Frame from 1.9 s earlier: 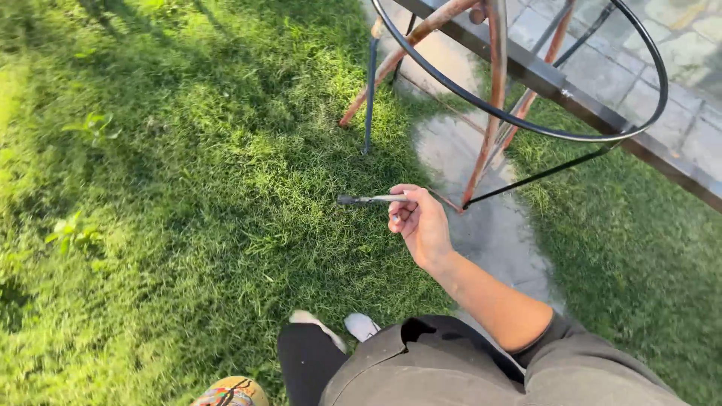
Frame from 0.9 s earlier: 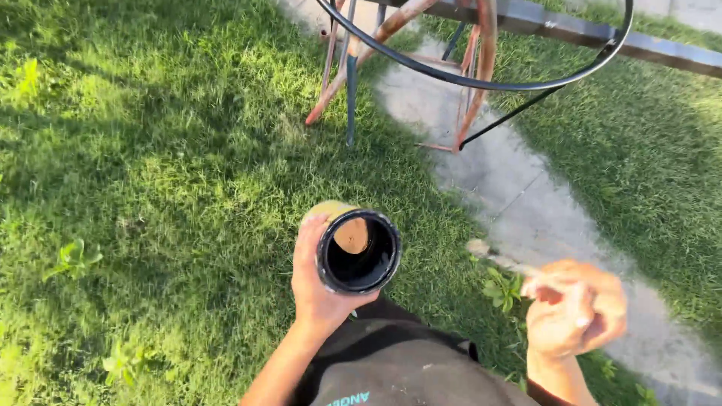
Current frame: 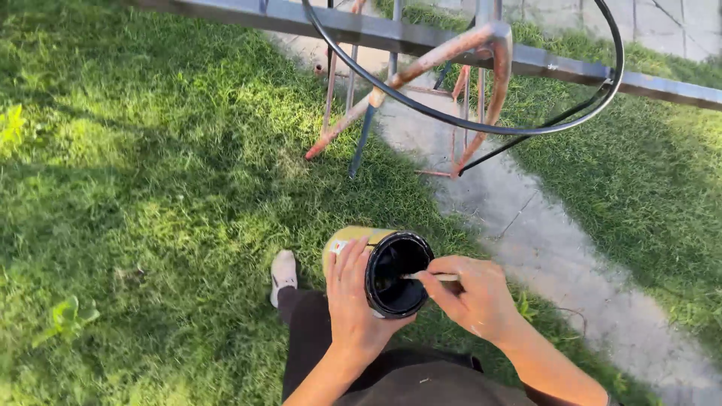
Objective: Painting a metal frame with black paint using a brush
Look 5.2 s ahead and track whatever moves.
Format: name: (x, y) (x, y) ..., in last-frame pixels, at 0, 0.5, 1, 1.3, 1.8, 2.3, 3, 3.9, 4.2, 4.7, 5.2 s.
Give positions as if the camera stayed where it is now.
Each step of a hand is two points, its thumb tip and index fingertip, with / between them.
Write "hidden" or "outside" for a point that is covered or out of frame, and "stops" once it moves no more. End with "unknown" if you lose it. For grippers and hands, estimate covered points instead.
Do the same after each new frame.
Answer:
yellow paint can: (380, 270) (312, 174) (335, 168) (343, 170) (345, 168) (352, 184) (364, 191) (361, 192) (364, 191) (366, 193) (358, 192)
paintbrush: (429, 276) (345, 188) (359, 165) (362, 167) (380, 171) (356, 88) (353, 67) (342, 42) (346, 36) (355, 25) (336, 55)
left hand: (415, 305)/(367, 252) (330, 212)/(301, 144) (340, 188)/(324, 144) (346, 188)/(337, 149) (350, 186)/(335, 149) (356, 196)/(354, 178) (369, 208)/(370, 174) (365, 208)/(369, 177) (368, 208)/(371, 176) (369, 209)/(373, 177) (361, 207)/(368, 176)
right hand: (423, 277)/(428, 271) (344, 185)/(349, 187) (374, 160)/(368, 169) (370, 167)/(369, 170) (377, 165)/(377, 165) (356, 92)/(362, 92) (354, 70)/(355, 74) (331, 32)/(338, 40) (349, 16)/(353, 30) (344, 14)/(354, 26) (337, 57)/(339, 58)

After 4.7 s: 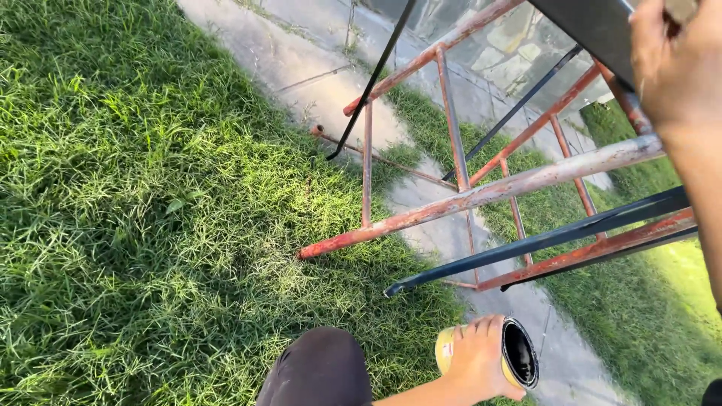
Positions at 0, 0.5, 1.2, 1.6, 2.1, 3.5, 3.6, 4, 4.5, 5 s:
yellow paint can: (492, 353) (489, 355) (498, 368) (502, 373) (502, 375) (510, 384) (510, 386) (517, 397) (538, 401) (535, 381)
paintbrush: (677, 9) (699, 44) outside outside outside outside outside outside outside outside
left hand: (521, 397)/(498, 317) (517, 397)/(496, 317) outside/(501, 334) outside/(505, 341) outside/(506, 342) outside/(511, 351) outside/(511, 352) outside/(517, 362) outside/(534, 370) outside/(534, 354)
right hand: outside/(661, 15) (706, 49)/(713, 52) outside outside outside outside outside outside outside outside

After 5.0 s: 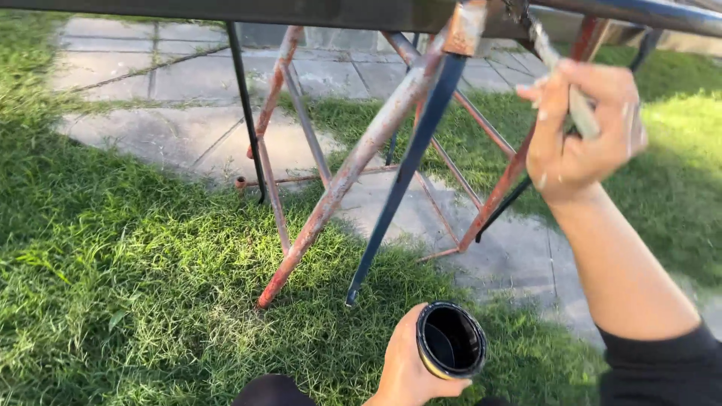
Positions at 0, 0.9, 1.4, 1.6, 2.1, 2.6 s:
yellow paint can: (448, 341) (421, 321) (426, 316) (422, 317) (428, 323) (425, 310)
paintbrush: (556, 70) (451, 335) (501, 298) (495, 304) (454, 329) (475, 310)
left hand: (467, 376)/(444, 313) (450, 361)/(409, 298) (447, 349)/(397, 286) (444, 351)/(393, 286) (456, 362)/(414, 297) (450, 345)/(393, 280)
right hand: (566, 84)/(570, 79) (453, 344)/(459, 344) (526, 287)/(515, 291) (519, 298)/(507, 303) (453, 331)/(455, 327) (503, 308)/(494, 308)

